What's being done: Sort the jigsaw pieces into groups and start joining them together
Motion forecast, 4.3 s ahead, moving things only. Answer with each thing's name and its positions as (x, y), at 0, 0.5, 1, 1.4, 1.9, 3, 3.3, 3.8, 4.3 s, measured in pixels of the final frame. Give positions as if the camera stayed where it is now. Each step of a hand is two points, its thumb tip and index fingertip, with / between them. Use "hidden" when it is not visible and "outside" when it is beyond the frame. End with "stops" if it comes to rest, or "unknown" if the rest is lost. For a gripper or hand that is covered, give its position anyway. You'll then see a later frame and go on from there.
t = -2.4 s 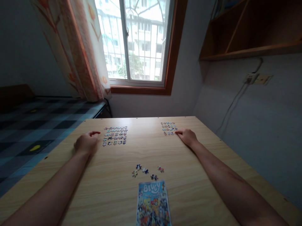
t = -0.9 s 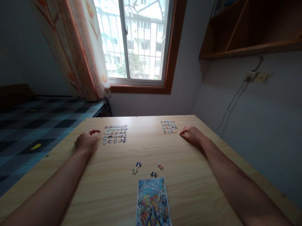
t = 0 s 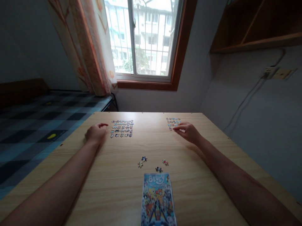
blue and white jigsaw piece: (144, 159) (154, 148) (172, 133) stops
pink jigsaw piece: (165, 162) (165, 162) (165, 162) (165, 162) (166, 162) (176, 132) stops
dark multicolored jigsaw piece: (159, 169) (159, 169) (159, 169) (159, 169) (159, 169) (159, 169) (159, 169) (159, 169) (181, 141)
right hand: (174, 130)/(172, 131) (158, 151)/(158, 153) (174, 134)/(172, 136) (173, 133)/(172, 135) (166, 161)/(164, 161) (177, 133)/(176, 133) (175, 133)/(173, 132) (161, 167)/(156, 170) (182, 141)/(182, 142)

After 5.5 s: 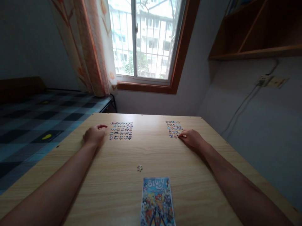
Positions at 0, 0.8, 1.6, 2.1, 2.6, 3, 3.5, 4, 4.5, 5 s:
pale green patterned jigsaw piece: (140, 168) (152, 162) (184, 139) stops
right hand: (180, 136)/(178, 137) (156, 164)/(156, 167) (186, 139)/(184, 140) (184, 136)/(181, 137) (184, 136)/(182, 136) (194, 131)/(193, 128) (193, 132)/(194, 129) (192, 134)/(194, 130) stops

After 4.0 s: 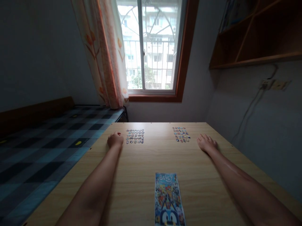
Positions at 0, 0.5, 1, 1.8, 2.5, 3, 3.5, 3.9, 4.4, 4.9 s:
left hand: (120, 135)/(120, 134) (120, 135)/(120, 135) (118, 134)/(120, 135) (119, 135)/(120, 137) (119, 137)/(121, 137) (119, 138)/(122, 137) (125, 136)/(126, 135) (126, 135)/(127, 134) (116, 140)/(114, 144) (140, 154)/(139, 158)

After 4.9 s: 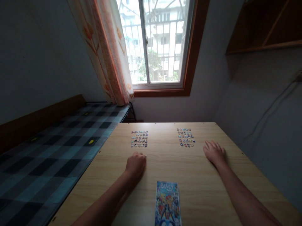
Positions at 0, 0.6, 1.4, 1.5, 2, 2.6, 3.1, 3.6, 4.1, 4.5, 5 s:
light blue patterned jigsaw piece: (133, 142) (133, 142) (133, 142) (133, 142) (133, 142) (133, 142) (133, 142) (133, 142) (125, 145) (140, 151) (163, 160)
left hand: (144, 159)/(144, 162) (171, 145)/(174, 145) (173, 175)/(175, 157) (173, 180)/(176, 159) (173, 191)/(177, 165) (172, 193)/(177, 165) (173, 185)/(176, 166) (130, 141)/(131, 140) (124, 146)/(125, 147) (123, 156)/(125, 156) (158, 160)/(162, 160)
right hand: (205, 146)/(206, 142) (203, 146)/(203, 140) (177, 150)/(175, 147) (177, 150)/(175, 148) (177, 149)/(174, 148) (177, 150)/(174, 149) (178, 150)/(175, 148) (180, 149)/(176, 146) (179, 150)/(175, 147) stops

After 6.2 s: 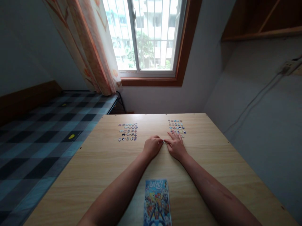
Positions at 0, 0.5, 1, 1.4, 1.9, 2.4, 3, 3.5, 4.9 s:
left hand: (162, 142)/(164, 142) (162, 142)/(163, 143) (162, 142)/(163, 143) (163, 142)/(164, 142) (163, 142)/(164, 142) (162, 143)/(164, 143) (162, 143)/(163, 144) (162, 143)/(163, 144) (158, 145)/(158, 148)

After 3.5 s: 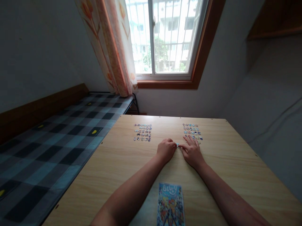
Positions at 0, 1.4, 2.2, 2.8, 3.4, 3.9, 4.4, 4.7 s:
left hand: (176, 146)/(177, 147) (172, 148)/(172, 150) (172, 150)/(172, 151) (169, 148)/(172, 149) (170, 154)/(173, 154) (172, 155)/(174, 158) (175, 154)/(174, 158) (175, 154)/(174, 157)

